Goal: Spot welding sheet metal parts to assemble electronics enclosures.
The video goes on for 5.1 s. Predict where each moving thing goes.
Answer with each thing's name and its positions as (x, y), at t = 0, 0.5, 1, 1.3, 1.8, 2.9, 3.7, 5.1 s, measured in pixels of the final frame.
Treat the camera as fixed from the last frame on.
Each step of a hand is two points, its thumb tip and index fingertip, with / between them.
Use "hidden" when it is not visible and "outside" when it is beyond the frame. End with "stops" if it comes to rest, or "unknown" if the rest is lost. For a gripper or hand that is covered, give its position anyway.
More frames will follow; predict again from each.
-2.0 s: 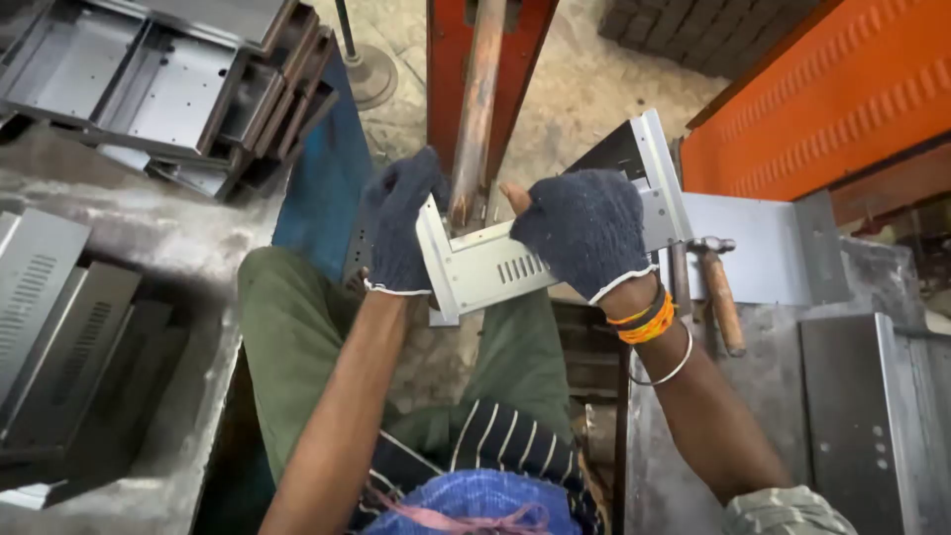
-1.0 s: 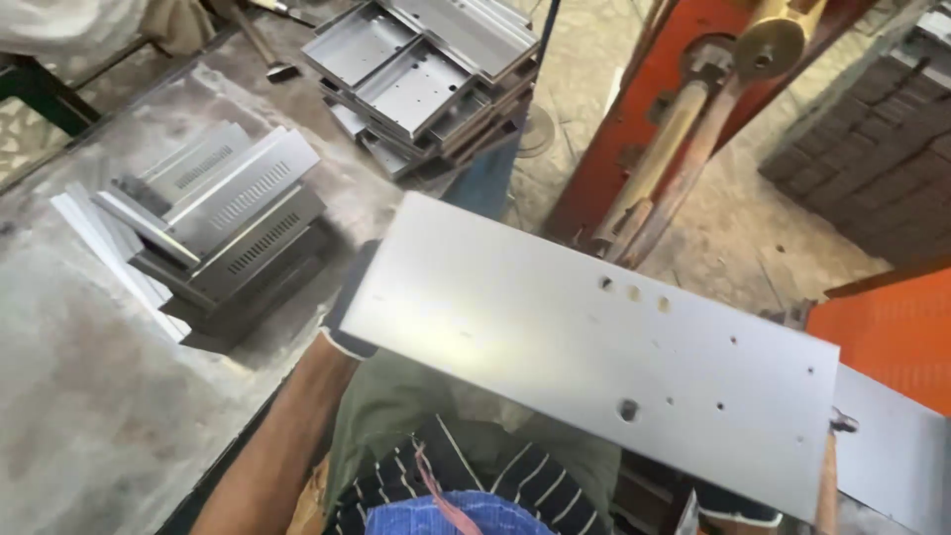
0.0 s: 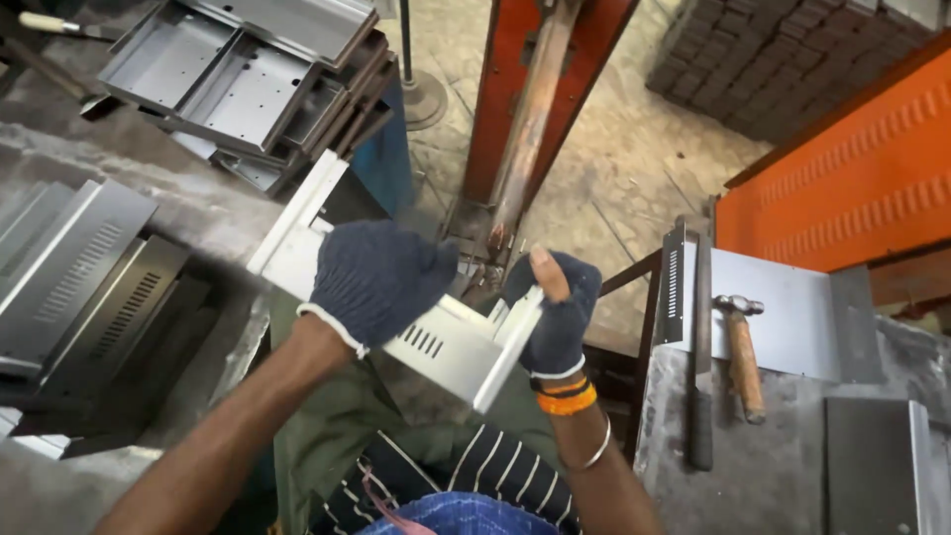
vented sheet metal enclosure: (398, 290) (409, 201) (420, 182) (425, 178) (449, 158) (446, 172) (414, 207) outside
left hand: (455, 250)/(412, 280) (465, 172)/(426, 197) (481, 162)/(446, 183) (482, 167)/(438, 185) (501, 136)/(461, 161) (505, 152)/(468, 167) (475, 179)/(432, 203) (754, 450)/(730, 445)
right hand: (536, 252)/(517, 289) (548, 178)/(536, 214) (560, 186)/(550, 222) (558, 189)/(548, 222) (578, 164)/(553, 192) (575, 185)/(556, 210) (585, 211)/(545, 219) outside

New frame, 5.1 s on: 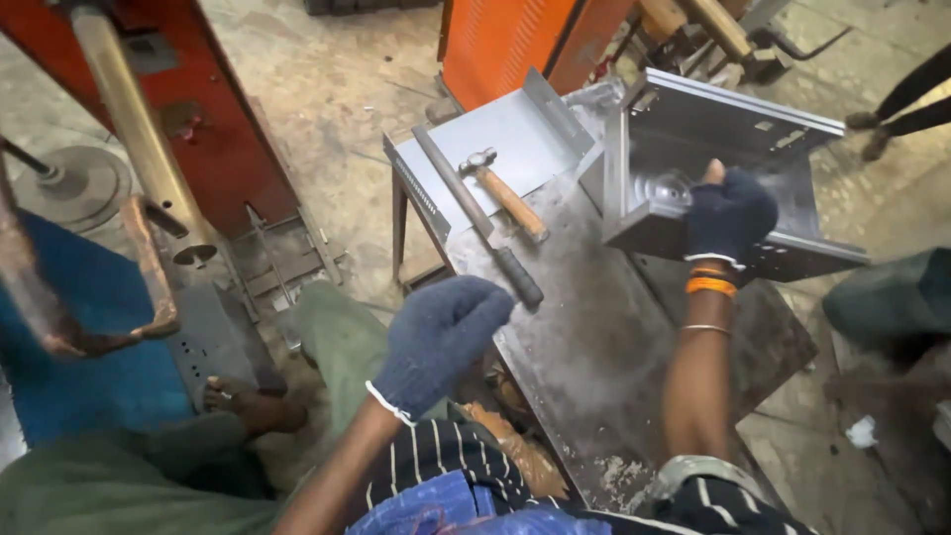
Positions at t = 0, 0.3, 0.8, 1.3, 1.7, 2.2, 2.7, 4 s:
vented metal chassis with embossed rings: hidden hidden hidden outside outside hidden (179, 215) (278, 254)
left hand: (505, 303)/(500, 309) (422, 288)/(424, 287) (88, 458)/(93, 462) outside outside outside (216, 470)/(207, 425) outside
right hand: (708, 173)/(713, 196) (493, 209)/(505, 227) (158, 498)/(126, 481) outside outside unknown

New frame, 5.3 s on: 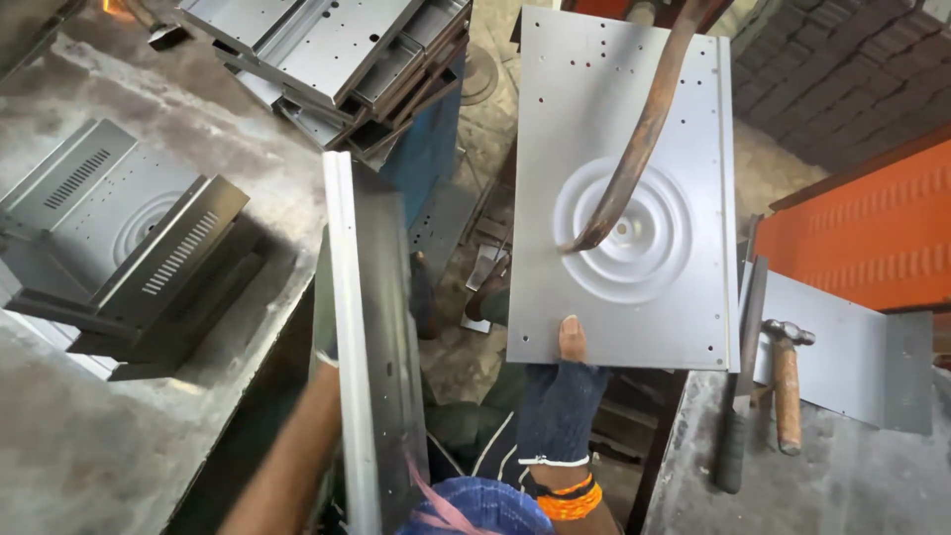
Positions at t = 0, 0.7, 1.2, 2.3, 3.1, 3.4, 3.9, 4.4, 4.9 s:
vented metal chassis with embossed rings: (624, 193) (630, 211) (613, 222) (621, 205) (672, 97) (673, 96) (669, 103) (668, 109) (613, 185)
flanged metal panel with holes: (374, 342) (409, 253) (474, 240) (486, 190) (535, 67) (536, 63) (529, 81) (532, 94) (520, 271)
left hand: (49, 219)/(47, 214) (388, 281)/(406, 290) (452, 235)/(485, 259) (528, 268)/(518, 213) (579, 168)/(574, 121) (570, 160)/(577, 142) (566, 174)/(572, 159) (590, 163)/(576, 83) (451, 189)/(401, 154)
right hand: (571, 323)/(584, 299) (571, 335)/(596, 314) (572, 337)/(597, 316) (565, 331)/(594, 301) (642, 223)/(651, 207) (655, 209)/(665, 192) (644, 217)/(667, 199) (634, 228)/(654, 203) (717, 312)/(709, 271)

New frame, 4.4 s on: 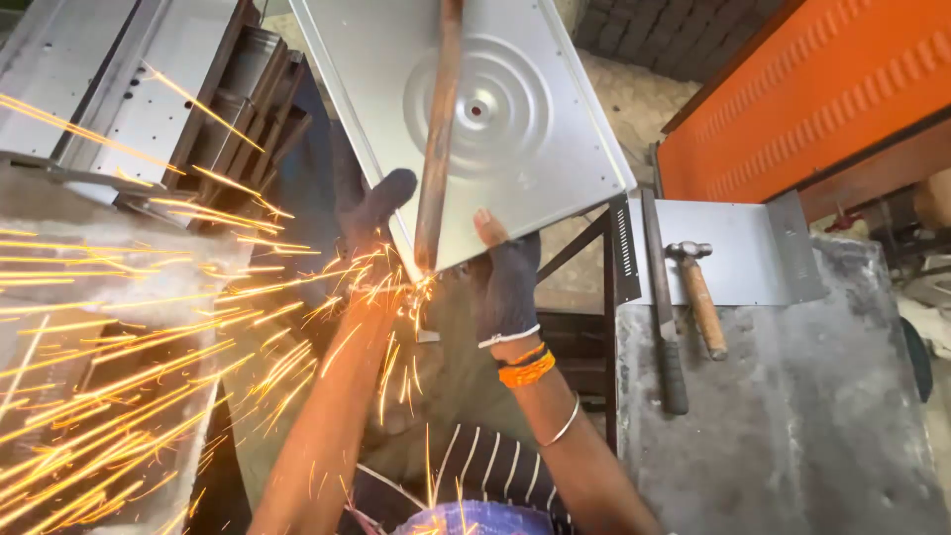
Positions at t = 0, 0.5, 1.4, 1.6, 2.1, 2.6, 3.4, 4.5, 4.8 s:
vented metal chassis with embossed rings: (461, 97) (447, 182) (546, 156) (542, 151) (558, 143) (575, 150) (527, 157) (343, 154) (321, 147)
flanged metal panel with holes: (346, 119) (405, 293) (550, 276) (546, 273) (564, 261) (587, 269) (526, 280) (350, 287) (313, 272)
left hand: (407, 172)/(368, 98) (291, 243)/(226, 226) (384, 212)/(367, 174) (380, 211)/(364, 168) (426, 245)/(380, 168) (484, 297)/(420, 210) (398, 281)/(366, 232) (234, 282)/(150, 208) (200, 255)/(123, 193)
right hand: (478, 217)/(492, 185) (584, 266)/(571, 228) (704, 188)/(686, 189) (702, 185)/(689, 189) (716, 165)/(698, 160) (734, 172)/(721, 172) (685, 182)/(656, 166) (523, 185)/(513, 145) (499, 173)/(490, 138)

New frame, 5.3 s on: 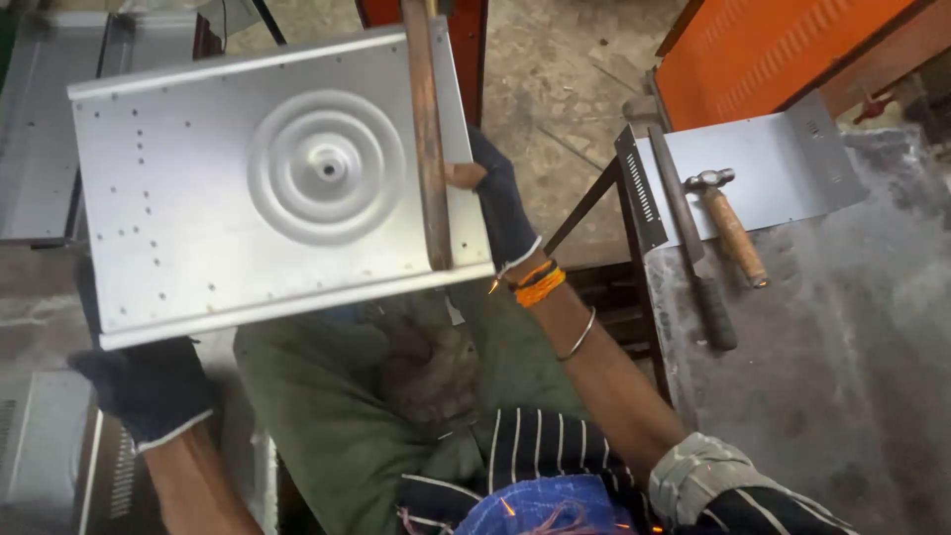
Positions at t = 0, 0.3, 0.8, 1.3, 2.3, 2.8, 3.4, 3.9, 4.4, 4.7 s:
vented metal chassis with embossed rings: (282, 178) (333, 163) (345, 166) (472, 174) (476, 220) (484, 220) (500, 222) (477, 198) (489, 208) (490, 222)
flanged metal panel with holes: (300, 306) (352, 285) (364, 293) (485, 291) (383, 280) (390, 289) (405, 288) (379, 261) (392, 275) (394, 291)
left hand: (76, 369)/(93, 275) (134, 343)/(134, 260) (143, 349)/(186, 289) (331, 267)/(353, 230) (360, 199)/(364, 188) (384, 209)/(364, 192) (365, 194)/(382, 213) (337, 175)/(357, 194) (353, 187)/(367, 207) (353, 200)/(368, 218)
right hand: (451, 165)/(441, 121) (507, 152)/(481, 111) (522, 166)/(495, 123) (595, 202)/(580, 188) (417, 202)/(461, 214) (410, 200)/(461, 220) (431, 208)/(468, 216) (423, 201)/(444, 195) (421, 207)/(453, 213) (419, 217)/(460, 228)

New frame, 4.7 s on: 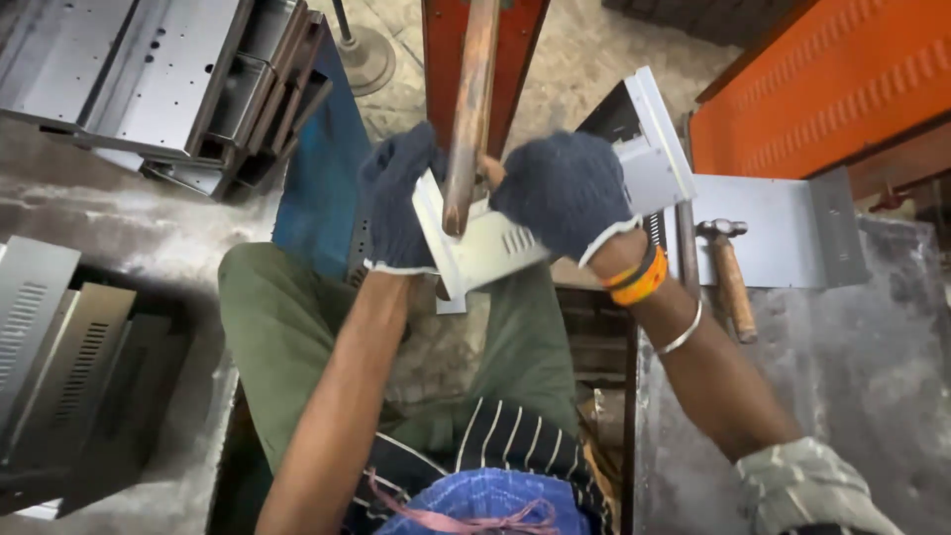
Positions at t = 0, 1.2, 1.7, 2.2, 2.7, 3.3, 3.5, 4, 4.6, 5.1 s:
vented metal chassis with embossed rings: (550, 193) (398, 310) (341, 192) (345, 173) (357, 165) (376, 135) (383, 137) (386, 151) (416, 293) (836, 398)
left hand: (420, 136)/(430, 159) (343, 261)/(334, 323) (423, 165)/(379, 189) (428, 145)/(391, 164) (431, 133)/(394, 157) (457, 113)/(417, 134) (458, 111)/(420, 132) (463, 125)/(422, 149) (485, 236)/(455, 281) (875, 519)/(927, 463)
right hand: (483, 170)/(516, 193) (639, 241)/(596, 224) (486, 140)/(486, 183) (493, 126)/(494, 164) (496, 121)/(493, 143) (518, 105)/(502, 141) (520, 103)/(506, 142) (524, 124)/(510, 162) (570, 167)/(545, 210) outside

